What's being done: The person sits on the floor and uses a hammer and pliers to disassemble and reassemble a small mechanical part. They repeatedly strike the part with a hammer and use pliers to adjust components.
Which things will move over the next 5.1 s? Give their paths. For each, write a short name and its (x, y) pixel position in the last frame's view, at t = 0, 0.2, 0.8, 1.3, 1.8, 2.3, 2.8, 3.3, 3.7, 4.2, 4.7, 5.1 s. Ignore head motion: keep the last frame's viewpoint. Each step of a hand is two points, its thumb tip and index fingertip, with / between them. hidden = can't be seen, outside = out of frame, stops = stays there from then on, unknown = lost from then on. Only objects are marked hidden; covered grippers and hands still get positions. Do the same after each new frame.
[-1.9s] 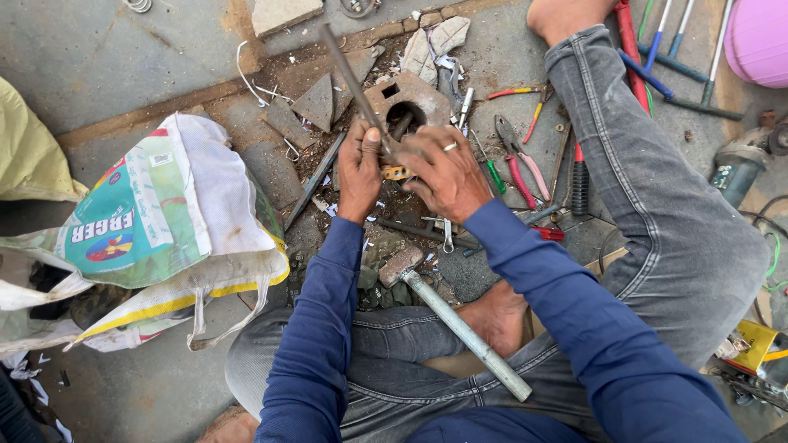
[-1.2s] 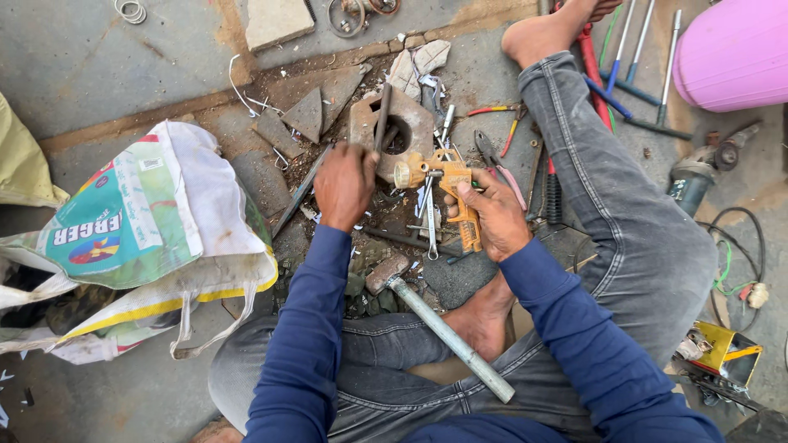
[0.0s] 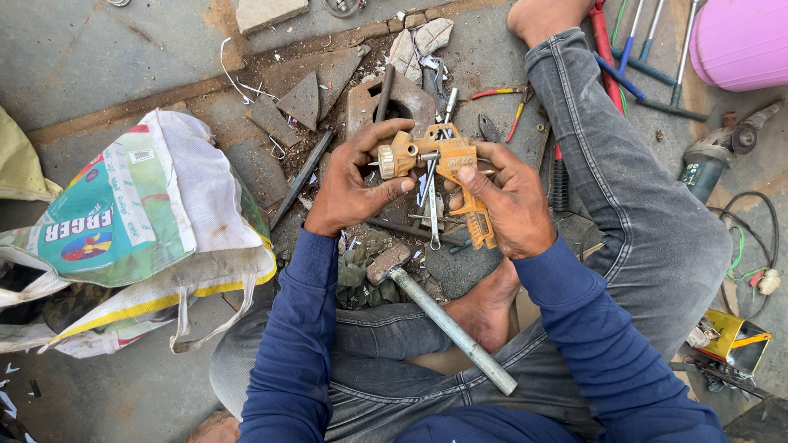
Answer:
yellow-orange metal mechanical part: (453, 166) (450, 168) (424, 193) (427, 175) (431, 179) (397, 141) (396, 151) (395, 151) (395, 152) (395, 158) (417, 155) (412, 153)
left hand: (417, 188)/(408, 126) (417, 188)/(407, 124) (427, 194)/(425, 138) (388, 169)/(407, 110) (365, 148)/(395, 119) (376, 129)/(384, 106) (377, 132)/(391, 111) (381, 133)/(393, 114) (379, 133)/(391, 115) (356, 126)/(391, 115) (347, 125)/(380, 110) (353, 128)/(374, 102)
right hand: (464, 171)/(458, 149) (462, 172)/(452, 156) (439, 183)/(418, 179) (446, 191)/(436, 182) (462, 185)/(428, 197) (411, 157)/(409, 133) (406, 154)/(402, 147) (405, 156)/(399, 147) (402, 152)/(395, 142) (409, 144)/(401, 134) (448, 145)/(442, 133) (447, 147)/(442, 134)

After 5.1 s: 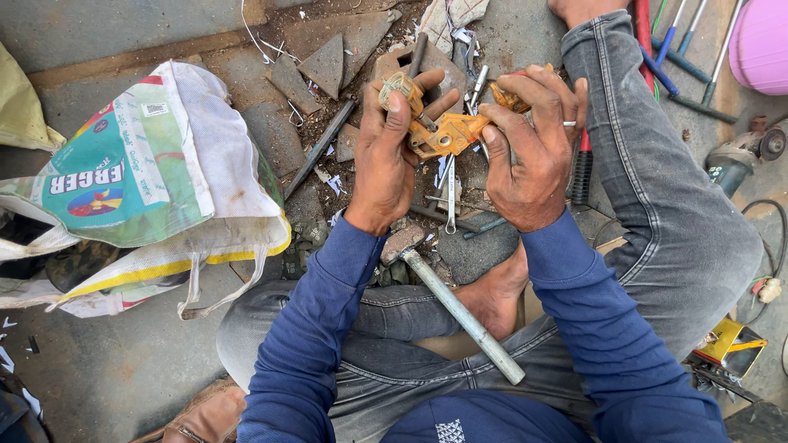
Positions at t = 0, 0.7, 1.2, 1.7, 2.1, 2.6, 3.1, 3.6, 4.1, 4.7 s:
yellow-orange metal mechanical part: (448, 130) (451, 136) (449, 133) (449, 135) (450, 138) (446, 149) (501, 104) (475, 117) (456, 137) (431, 156)
left hand: (391, 97)/(411, 70) (385, 93)/(417, 87) (387, 93)/(421, 91) (385, 91)/(410, 58) (387, 93)/(415, 57) (381, 88)/(429, 78) (405, 93)/(419, 92) (450, 158)/(434, 102) (459, 159)/(446, 89) (451, 149)/(435, 105)
right hand: (485, 126)/(482, 112) (491, 128)/(485, 113) (484, 147)/(481, 112) (477, 157)/(485, 119) (472, 162)/(488, 127) (459, 195)/(489, 144) (556, 143)/(531, 130) (530, 133)/(518, 135) (501, 143)/(476, 152) (481, 166)/(483, 145)

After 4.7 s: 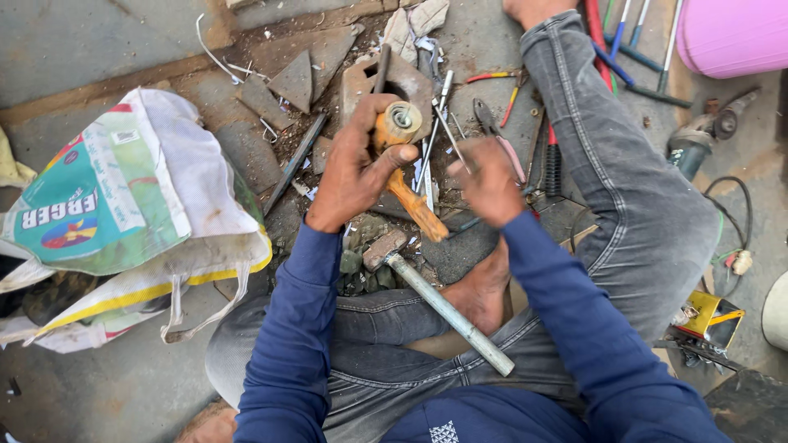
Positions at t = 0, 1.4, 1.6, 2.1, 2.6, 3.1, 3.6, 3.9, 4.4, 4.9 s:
yellow-orange metal mechanical part: (401, 160) (396, 162) (403, 158) (398, 158) (400, 160) (393, 154) (383, 113) (374, 104) (391, 106) (397, 119)
pliers with red and pink handles: (495, 137) (466, 177) (593, 171) (565, 194) (502, 175) (488, 171) (490, 187) (473, 206) (465, 211) (461, 211)
left hand: (419, 152)/(401, 111) (419, 167)/(401, 119) (426, 171)/(401, 116) (421, 170)/(399, 119) (423, 171)/(399, 120) (416, 157)/(394, 112) (320, 89)/(339, 88) (318, 92)/(340, 90) (342, 97)/(341, 70) (308, 94)/(349, 70)
right hand: (454, 167)/(454, 146) (505, 182)/(505, 151) (557, 166)/(578, 140) (538, 185)/(553, 158) (538, 203)/(537, 164) (541, 216)/(526, 164) (478, 216)/(476, 211) (463, 227)/(474, 213) (466, 237)/(483, 219) (457, 240)/(482, 212)

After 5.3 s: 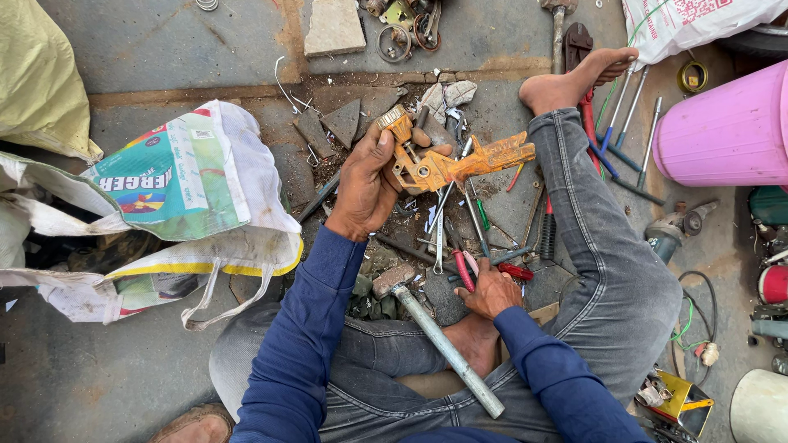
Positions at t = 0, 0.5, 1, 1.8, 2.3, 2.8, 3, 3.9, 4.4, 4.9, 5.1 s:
yellow-orange metal mechanical part: (443, 165) (443, 164) (445, 175) (372, 157) (392, 161) (396, 162) (397, 164) (400, 168) (401, 171) stops
pliers with red and pink handles: (462, 260) (466, 256) (474, 256) (489, 257) (459, 249) (443, 257) (429, 253) (435, 257) (433, 257) (423, 256) (422, 259)
left hand: (384, 129)/(411, 121) (382, 131)/(411, 118) (394, 140)/(414, 122) (305, 124)/(344, 123) (318, 124)/(358, 132) (324, 127)/(376, 143) (334, 129)/(361, 114) (359, 129)/(368, 104) (361, 128)/(371, 103) (360, 137)/(368, 107) (362, 140)/(369, 112)
right hand: (454, 291)/(482, 262) (467, 286)/(487, 248) (455, 213)/(433, 220) (426, 243)/(429, 232) (456, 272)/(472, 238) (445, 289)/(434, 277) (436, 286)/(424, 277) (434, 284)/(423, 271) (433, 286)/(423, 276) (417, 293)/(413, 294) (415, 287)/(421, 276)

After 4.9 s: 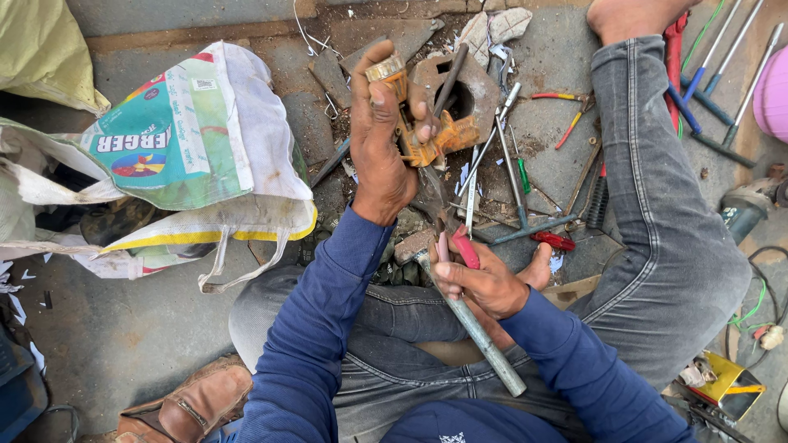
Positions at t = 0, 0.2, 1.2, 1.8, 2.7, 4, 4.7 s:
yellow-orange metal mechanical part: (421, 135) (420, 137) (425, 144) (431, 151) (424, 147) (419, 156) (408, 175)
pliers with red and pink handles: (448, 228) (448, 228) (444, 238) (450, 241) (444, 241) (441, 248) (442, 265)
left hand: (374, 91)/(388, 49) (376, 95)/(388, 57) (387, 102)/(393, 66) (392, 102)/(400, 69) (386, 97)/(395, 66) (408, 102)/(409, 83) (389, 133)/(388, 98)
right hand: (439, 268)/(436, 267) (438, 257)/(447, 246) (437, 265)/(442, 251) (446, 286)/(434, 278) (440, 281)/(435, 268) (450, 270)/(453, 245) (433, 303)/(433, 294)

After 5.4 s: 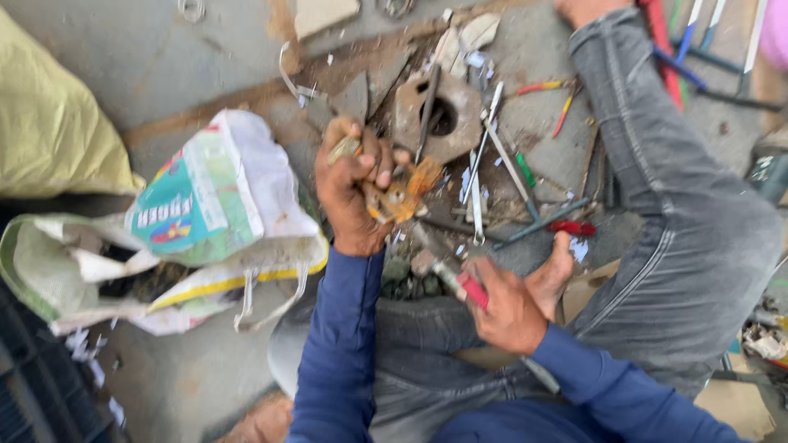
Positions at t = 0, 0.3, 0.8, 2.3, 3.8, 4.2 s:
yellow-orange metal mechanical part: (394, 194) (397, 196) (399, 195) (441, 171) (417, 168) (415, 170)
pliers with red and pink handles: (453, 271) (457, 274) (455, 271) (471, 250) (464, 263) (463, 260)
left hand: (363, 158)/(356, 131) (365, 159)/(360, 131) (368, 153)/(363, 131) (394, 158)/(408, 124) (324, 129)/(361, 113) (329, 129)/(366, 113)
right hand: (461, 295)/(466, 271) (462, 324)/(456, 318) (461, 316)/(454, 309) (462, 267)/(468, 224) (471, 301)/(450, 279) (472, 297)/(449, 278)

